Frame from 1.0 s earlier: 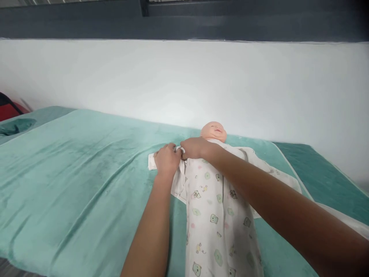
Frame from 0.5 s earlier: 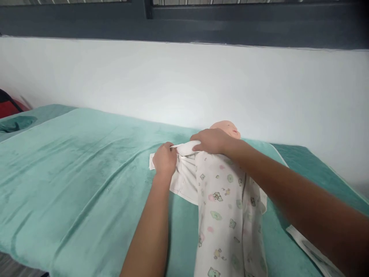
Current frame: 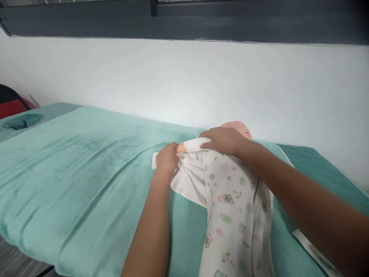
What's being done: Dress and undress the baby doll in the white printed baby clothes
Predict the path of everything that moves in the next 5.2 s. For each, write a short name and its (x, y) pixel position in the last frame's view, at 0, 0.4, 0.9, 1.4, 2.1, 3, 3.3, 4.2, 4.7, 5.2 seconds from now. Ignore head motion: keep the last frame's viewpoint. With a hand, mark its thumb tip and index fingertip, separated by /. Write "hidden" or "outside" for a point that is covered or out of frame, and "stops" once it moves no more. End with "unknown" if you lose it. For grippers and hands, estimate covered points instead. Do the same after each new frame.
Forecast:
baby doll: (232, 165) (224, 166) (219, 164) (219, 162) (219, 162) (219, 162) (219, 162) (219, 162) (219, 162) (213, 157)
white printed baby shirt: (191, 177) (187, 179) (184, 176) (184, 176) (184, 176) (184, 176) (184, 176) (184, 176) (261, 190) (263, 190)
left hand: (172, 154)/(178, 150) (182, 154)/(185, 148) (174, 152)/(178, 148) (173, 153)/(177, 148) (172, 154)/(176, 148) (172, 153)/(176, 148) (172, 154)/(176, 149) (172, 154)/(176, 148) (175, 155)/(179, 144) unknown
right hand: (202, 145)/(203, 146) (193, 151)/(192, 148) (232, 145)/(224, 142) (249, 167)/(242, 154) (249, 167)/(243, 153) (249, 168)/(243, 153) (249, 168)/(243, 153) (260, 166)/(248, 156) (260, 165)/(250, 156) (259, 162)/(249, 154)

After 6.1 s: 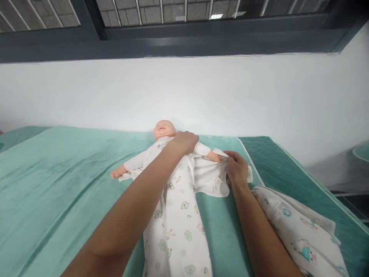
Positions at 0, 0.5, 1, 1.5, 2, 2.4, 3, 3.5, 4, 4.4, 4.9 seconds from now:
baby doll: (166, 152) (168, 156) (170, 157) (175, 167) stops
white printed baby shirt: (210, 176) (212, 177) (212, 178) (213, 185) stops
white baby pants with green print: (176, 215) (176, 215) (176, 215) (176, 215) (176, 215) (174, 223) (178, 227) (180, 232) (180, 238) (182, 242) (180, 244)
left hand: (188, 149)/(194, 148) (193, 153)/(199, 151) (197, 157)/(201, 154) (167, 154)/(169, 150) (162, 160)/(160, 157) (161, 162)/(160, 164) (159, 164)/(159, 163) (153, 194)/(153, 196) (149, 220)/(150, 223) (153, 237)/(151, 232) (159, 237)/(151, 213)
right hand: (227, 159)/(223, 153) (226, 158)/(225, 151) (224, 156)/(222, 151) (217, 155)/(215, 149) (180, 160)/(180, 152) (167, 161)/(171, 158) (195, 175)/(200, 186) (187, 198)/(194, 191) (196, 199)/(201, 204) (202, 208)/(200, 204) (196, 216)/(198, 213)

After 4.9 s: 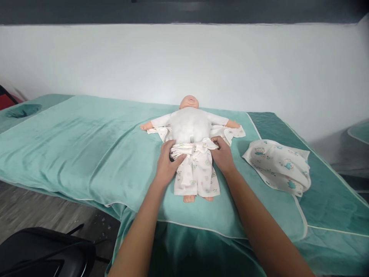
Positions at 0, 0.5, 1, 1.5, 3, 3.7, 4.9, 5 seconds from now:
white baby pants with green print: (195, 165) (195, 168) (193, 157) (192, 157) (195, 166) (196, 166) hidden hidden
left hand: (184, 155)/(177, 142) (181, 153)/(177, 141) (181, 142)/(178, 130) (181, 141)/(177, 133) (198, 183)/(184, 149) (194, 180)/(184, 156) unknown
right hand: (209, 146)/(210, 146) (208, 163)/(212, 166) (203, 147)/(207, 141) (203, 142)/(206, 140) (202, 168)/(203, 174) (197, 180)/(203, 166) unknown

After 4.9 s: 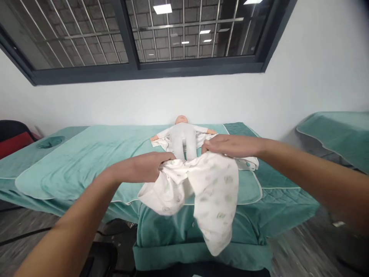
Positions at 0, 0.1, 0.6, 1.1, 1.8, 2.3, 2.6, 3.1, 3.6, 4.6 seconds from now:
baby doll: (183, 136) (183, 136) (183, 136) (183, 136) (183, 136) (183, 136) (178, 131) (151, 121) (128, 130) (135, 133)
white printed baby shirt: (201, 139) (201, 139) (201, 139) (201, 139) (201, 139) (201, 139) (201, 139) (201, 139) (201, 139) (189, 142)
white baby pants with green print: (195, 185) (200, 191) hidden hidden (169, 163) (162, 146) (153, 142) (153, 142) (153, 142) (170, 152)
left hand: (168, 181)/(176, 176) (162, 183)/(176, 176) (181, 158)/(172, 158) (169, 138)/(158, 150) (177, 179)/(175, 168) (166, 145)/(163, 142) (178, 138)/(177, 138) (151, 124)/(156, 129) (127, 137)/(133, 140) (171, 160)/(175, 157)
right hand: (200, 148)/(211, 163) (195, 158)/(215, 163) (200, 156)/(217, 151) (203, 133)/(214, 146) (181, 153)/(182, 152) (183, 127)/(184, 127) (182, 122)/(191, 120) (165, 117)/(168, 120) (142, 125)/(147, 124) (180, 139)/(180, 139)

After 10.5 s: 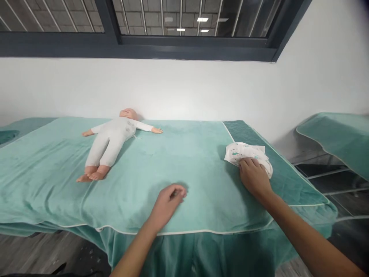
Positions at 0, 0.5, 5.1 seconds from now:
white baby shirt with teal print: (248, 156) (250, 153) (158, 184)
left hand: (185, 191)/(186, 196) (190, 173)/(193, 175) (135, 166)/(147, 161)
right hand: (242, 166)/(240, 167) (251, 162)/(251, 155) (190, 170)/(188, 154)

